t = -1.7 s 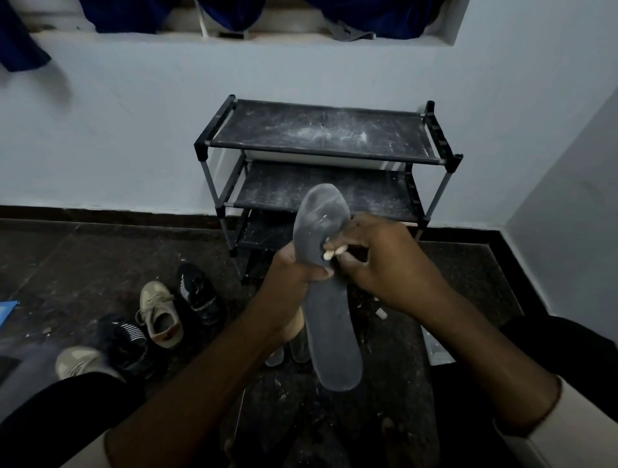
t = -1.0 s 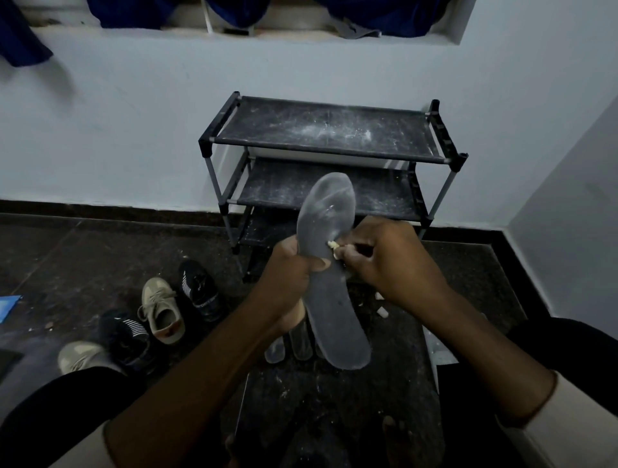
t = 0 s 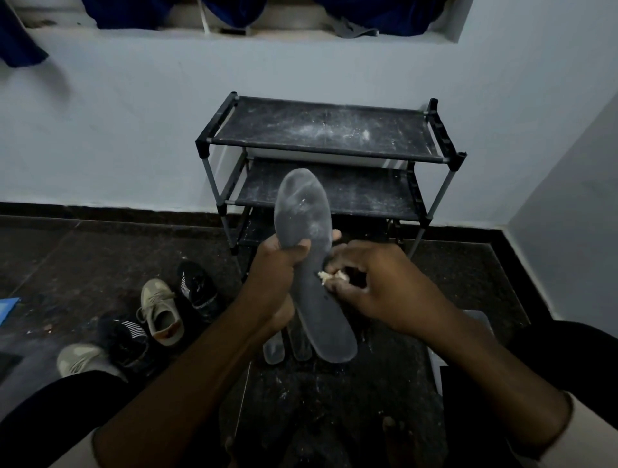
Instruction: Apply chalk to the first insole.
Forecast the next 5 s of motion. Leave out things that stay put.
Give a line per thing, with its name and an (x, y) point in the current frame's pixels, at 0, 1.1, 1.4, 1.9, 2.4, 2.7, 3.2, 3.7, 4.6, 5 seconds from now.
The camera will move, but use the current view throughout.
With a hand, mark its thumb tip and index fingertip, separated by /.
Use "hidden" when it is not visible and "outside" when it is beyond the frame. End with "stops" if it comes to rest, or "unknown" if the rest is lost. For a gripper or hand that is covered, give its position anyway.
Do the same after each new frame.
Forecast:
dark grey insole: (311, 267) (327, 271) (330, 270) (326, 274) (327, 276) (331, 277) (330, 289) (333, 284) (339, 291) (337, 293)
small white chalk piece: (330, 277) (353, 238) (347, 238) (340, 261) (337, 263) (337, 255) (346, 243) (342, 256) (340, 240) (331, 254)
left hand: (312, 243)/(322, 234) (340, 287)/(348, 252) (341, 288)/(349, 257) (337, 289)/(344, 264) (339, 291)/(343, 264) (341, 291)/(346, 266) (347, 286)/(351, 260) (339, 274)/(347, 261) (343, 282)/(350, 263) (342, 282)/(349, 265)
right hand: (330, 283)/(327, 275) (357, 236)/(350, 232) (350, 238)/(345, 235) (343, 263)/(343, 263) (341, 264)/(342, 267) (341, 257)/(341, 261) (350, 244)/(348, 245) (348, 256)/(344, 248) (350, 240)/(346, 245) (341, 252)/(337, 257)

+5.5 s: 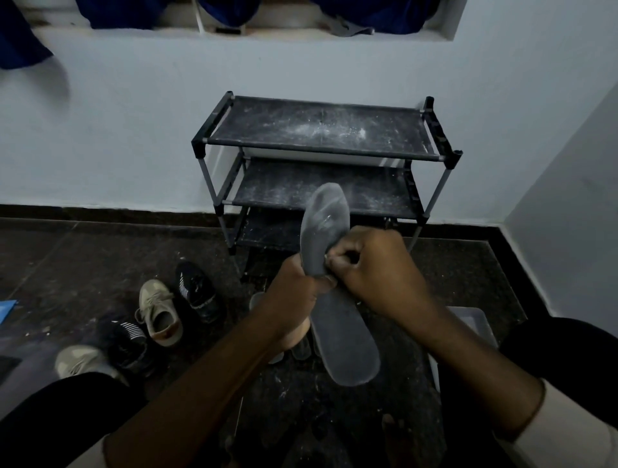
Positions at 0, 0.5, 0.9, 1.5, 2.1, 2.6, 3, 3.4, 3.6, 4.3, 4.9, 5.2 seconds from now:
dark grey insole: (334, 294) (334, 294) (336, 291) (337, 291) (325, 297) (333, 303) (336, 307) (333, 311) (338, 311) (337, 315) (333, 325) (332, 324)
small white chalk piece: (327, 257) (328, 253) (343, 236) (342, 230) (338, 244) (340, 241) (337, 231) (317, 243) (332, 233) (315, 241) (318, 235) (313, 239)
left hand: (338, 283)/(345, 264) (338, 284)/(345, 265) (341, 284)/(347, 260) (343, 284)/(351, 253) (336, 270)/(340, 250) (336, 276)/(340, 256) (341, 281)/(348, 256) (338, 278)/(351, 261) (344, 275)/(354, 253) (345, 283)/(356, 257) (352, 288)/(355, 246) (348, 275)/(351, 249)
right hand: (338, 259)/(337, 271) (339, 255)/(336, 265) (348, 235)/(345, 244) (348, 228)/(345, 238) (343, 240)/(344, 239) (351, 242)/(349, 248) (351, 232)/(351, 246) (328, 248)/(323, 256) (343, 232)/(339, 242) (328, 242)/(318, 245) (332, 235)/(325, 244) (326, 240)/(320, 252)

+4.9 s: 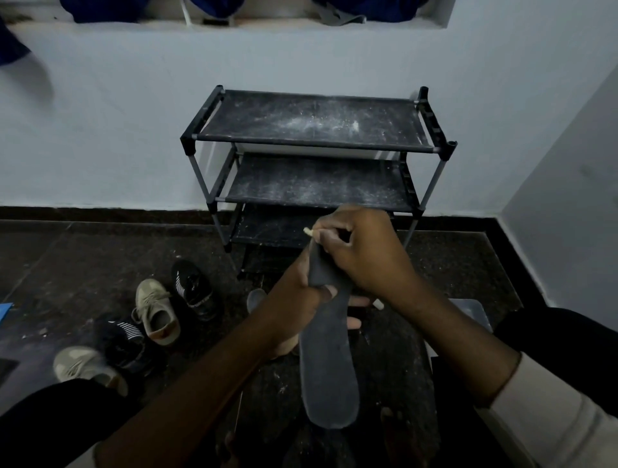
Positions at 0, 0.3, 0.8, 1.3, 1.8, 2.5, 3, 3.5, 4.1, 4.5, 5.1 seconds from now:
dark grey insole: (326, 322) (325, 322) (329, 325) (342, 319) (340, 322) (332, 325) (329, 333) (326, 331) (326, 330) (325, 324) (333, 329)
small white chalk piece: (309, 232) (304, 236) (319, 219) (324, 232) (313, 239) (298, 251) (303, 242) (313, 232) (335, 212) (324, 257) (331, 229)
left hand: (345, 285)/(348, 242) (341, 271)/(344, 245) (346, 290)/(340, 231) (337, 275)/(340, 245) (329, 279)/(343, 255) (327, 285)/(342, 256) (326, 285)/(339, 248) (329, 276)/(341, 243) (329, 277)/(336, 250) (320, 270)/(325, 257) (325, 277)/(332, 259)
right hand: (324, 231)/(316, 241) (318, 236)/(311, 249) (332, 218)/(324, 222) (330, 232)/(329, 229) (326, 243)/(321, 253) (310, 256)/(302, 259) (318, 244)/(308, 247) (327, 232)/(319, 242) (348, 214)/(342, 217) (337, 257)/(328, 258) (340, 231)/(337, 234)

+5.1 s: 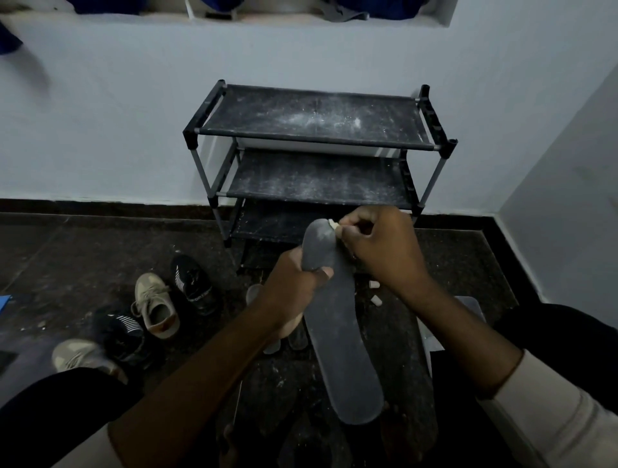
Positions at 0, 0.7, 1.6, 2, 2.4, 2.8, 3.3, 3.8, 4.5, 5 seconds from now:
dark grey insole: (334, 321) (335, 323) (335, 325) (331, 325) (333, 325) (335, 330) (333, 331) (329, 324) (332, 325) (322, 311)
small white chalk piece: (333, 224) (311, 235) (328, 226) (311, 226) (321, 231) (318, 222) (325, 222) (329, 223) (329, 225) (329, 248)
left hand: (327, 270)/(333, 254) (323, 271)/(331, 246) (327, 269)/(329, 239) (321, 272)/(328, 237) (324, 274)/(329, 239) (326, 273)/(332, 238) (319, 277)/(333, 237) (324, 279)/(334, 255) (325, 275)/(336, 263) (314, 262)/(321, 251)
right hand: (342, 226)/(339, 228) (323, 238)/(317, 237) (335, 225)/(330, 227) (323, 229)/(317, 230) (329, 228)/(324, 231) (332, 223)/(325, 226) (335, 221)/(328, 225) (338, 221)/(334, 222) (339, 227)/(337, 233) (336, 249)/(335, 254)

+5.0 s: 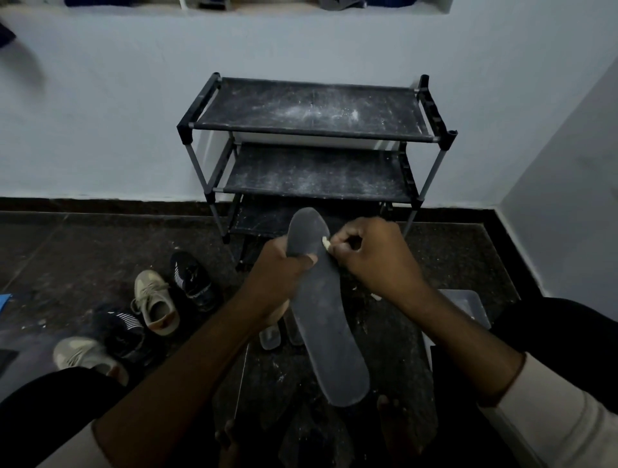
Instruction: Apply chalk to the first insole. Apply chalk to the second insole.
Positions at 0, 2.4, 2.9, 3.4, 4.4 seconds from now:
dark grey insole: (320, 307) (234, 335) stops
grey insole with heavy white dust: (269, 337) (269, 337) (269, 337) (229, 277) (216, 264)
small white chalk piece: (326, 243) (240, 334) (259, 317) (270, 315) (286, 297)
left hand: (311, 257)/(318, 246) (228, 342)/(218, 347) (230, 326)/(215, 327) (259, 307)/(251, 310) (271, 296)/(270, 279)
right hand: (333, 244)/(332, 249) (246, 318)/(235, 329) (255, 312)/(264, 320) (266, 315)/(271, 323) (290, 296)/(289, 308)

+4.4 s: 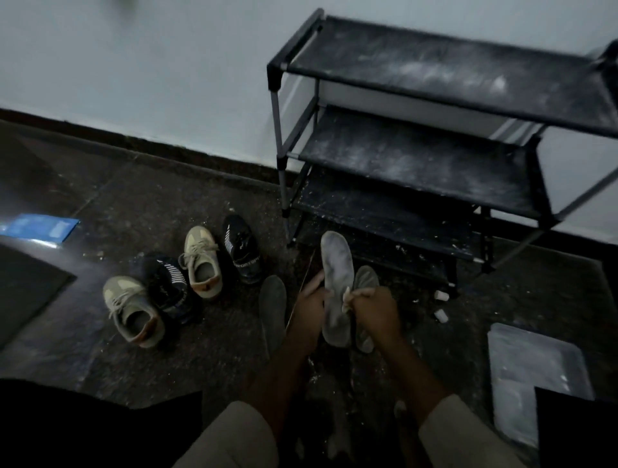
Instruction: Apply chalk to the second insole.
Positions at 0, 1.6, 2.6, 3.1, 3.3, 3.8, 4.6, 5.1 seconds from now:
grey insole with heavy white dust: (337, 288) (403, 300) (418, 308) (419, 325) (405, 329) (379, 307) (401, 314) (412, 316)
small white chalk piece: (347, 298) (380, 450) outside (415, 435) (425, 441) (409, 441) (439, 401) (424, 418)
left hand: (330, 293)/(333, 272) (390, 316)/(441, 361) (409, 334)/(454, 357) (400, 325)/(455, 350) (455, 355)/(456, 343) (387, 322)/(430, 326) (389, 322)/(452, 337) (407, 328)/(444, 319)
right hand: (351, 298)/(348, 312) (390, 465)/(382, 453) outside (431, 450)/(421, 437) (445, 452)/(437, 447) (429, 457)/(426, 459) (454, 419)/(450, 401) (437, 436)/(423, 421)

